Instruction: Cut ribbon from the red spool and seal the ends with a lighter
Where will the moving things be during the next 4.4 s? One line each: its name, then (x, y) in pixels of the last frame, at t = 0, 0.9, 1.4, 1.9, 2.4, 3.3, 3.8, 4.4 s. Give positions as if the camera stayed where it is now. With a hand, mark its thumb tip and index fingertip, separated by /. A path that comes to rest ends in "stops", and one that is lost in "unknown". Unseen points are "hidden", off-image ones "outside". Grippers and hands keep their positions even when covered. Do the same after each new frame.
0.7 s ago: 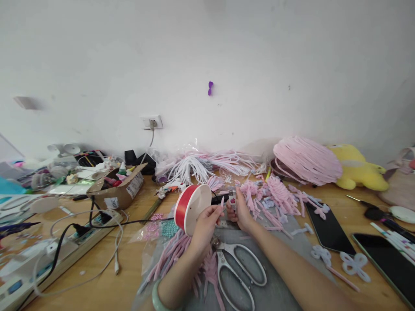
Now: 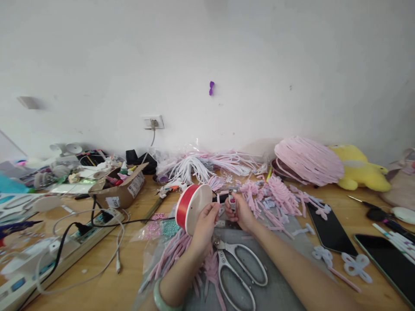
short pink pipe cleaner piece: (218, 201) (220, 202) (221, 201) (221, 202) (215, 199) (220, 205) (224, 211) (226, 211)
left hand: (220, 203)/(221, 210) (222, 203)/(223, 209) (223, 204)/(224, 211) (222, 204)/(223, 211) (217, 202)/(217, 204) (219, 213)/(222, 211) (226, 209)/(224, 216) (228, 208)/(226, 215)
right hand: (230, 194)/(228, 207) (226, 194)/(226, 212) (227, 195)/(226, 212) (231, 192)/(226, 211) (218, 206)/(219, 209) (224, 209)/(228, 204) (230, 189)/(231, 210) (228, 195)/(227, 213)

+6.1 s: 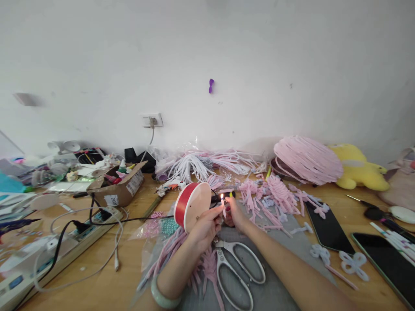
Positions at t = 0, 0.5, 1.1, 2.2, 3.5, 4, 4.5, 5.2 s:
small lighter: (228, 210) (228, 210) (242, 184) (230, 195) (232, 202) (229, 195) (231, 192) (229, 208)
left hand: (225, 205)/(223, 214) (225, 205)/(222, 214) (210, 254)/(211, 262) (223, 203)/(221, 215) (221, 206)/(221, 214) (222, 208)/(220, 216) (224, 211)/(223, 218) (218, 203)/(218, 215)
right hand: (225, 198)/(225, 212) (226, 196)/(226, 212) (237, 192)/(241, 192) (219, 198)/(222, 202) (231, 186)/(229, 205) (217, 200)/(220, 205) (220, 197)/(226, 203) (228, 192)/(227, 211)

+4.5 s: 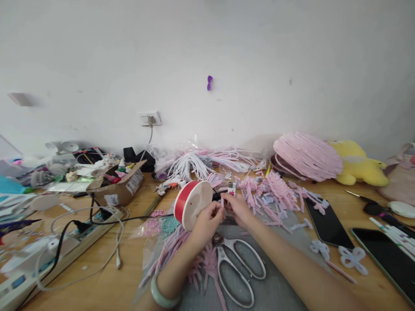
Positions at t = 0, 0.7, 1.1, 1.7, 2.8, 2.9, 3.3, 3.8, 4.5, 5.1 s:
small lighter: (231, 190) (229, 205) (229, 206) (229, 205) (231, 202) (231, 203) (230, 205) stops
left hand: (224, 208)/(224, 216) (218, 201)/(219, 212) (222, 202)/(222, 213) (226, 204)/(225, 214) (225, 204)/(223, 216) (225, 204)/(223, 216) (225, 205)/(224, 215) (227, 206)/(221, 215) (227, 208)/(223, 217) (224, 204)/(224, 213)
right hand: (220, 195)/(227, 201) (228, 190)/(228, 208) (228, 193)/(228, 209) (228, 193)/(228, 209) (232, 189)/(228, 207) (230, 191)/(228, 207) (229, 193)/(229, 209) (229, 193)/(228, 209) (227, 194)/(228, 209) (222, 197)/(223, 206)

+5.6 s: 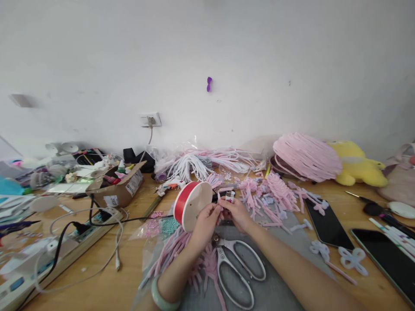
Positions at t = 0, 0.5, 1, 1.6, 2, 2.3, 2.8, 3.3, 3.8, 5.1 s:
small lighter: (229, 197) (228, 198) (231, 200) (227, 208) (227, 208) (227, 208) (226, 209) (226, 209) (231, 201) (244, 188)
left hand: (222, 204)/(222, 215) (216, 208)/(217, 205) (216, 209)/(218, 213) (222, 208)/(220, 213) (223, 210)/(224, 215) (223, 209)/(223, 214) (222, 208)/(222, 214) (222, 207)/(222, 213) (223, 207)/(222, 214) (223, 231)/(226, 231)
right hand: (218, 201)/(220, 204) (217, 204)/(220, 207) (232, 185)/(226, 203) (225, 193)/(224, 210) (226, 195)/(225, 209) (226, 196)/(225, 210) (225, 197)/(222, 210) (224, 197)/(223, 211) (234, 185)/(227, 203) (240, 199)/(244, 197)

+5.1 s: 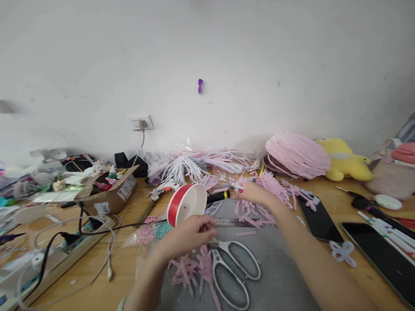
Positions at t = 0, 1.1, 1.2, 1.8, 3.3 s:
small lighter: (238, 188) (215, 207) (215, 207) (217, 210) (220, 210)
left hand: (217, 233)/(220, 232) (214, 204)/(215, 211) (215, 204)/(216, 211) (214, 204)/(215, 220) (219, 209)/(223, 217)
right hand: (234, 199)/(238, 197) (214, 196)/(211, 205) (215, 195)/(210, 205) (217, 195)/(214, 215) (219, 197)/(218, 216)

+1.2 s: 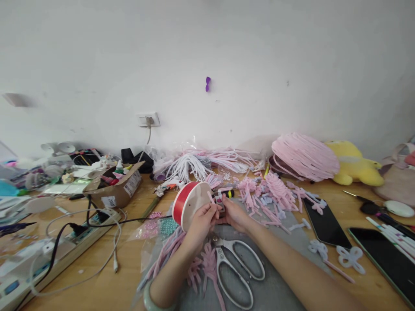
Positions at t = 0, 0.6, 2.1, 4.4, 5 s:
short pink pipe cleaner piece: (211, 199) (216, 200) (220, 201) (220, 202) (223, 204)
left hand: (220, 203)/(221, 210) (220, 203)/(220, 218) (225, 207)/(228, 216) (223, 208)/(226, 216) (228, 210)/(230, 221)
right hand: (220, 194)/(215, 204) (222, 194)/(218, 214) (224, 197)/(223, 215) unknown

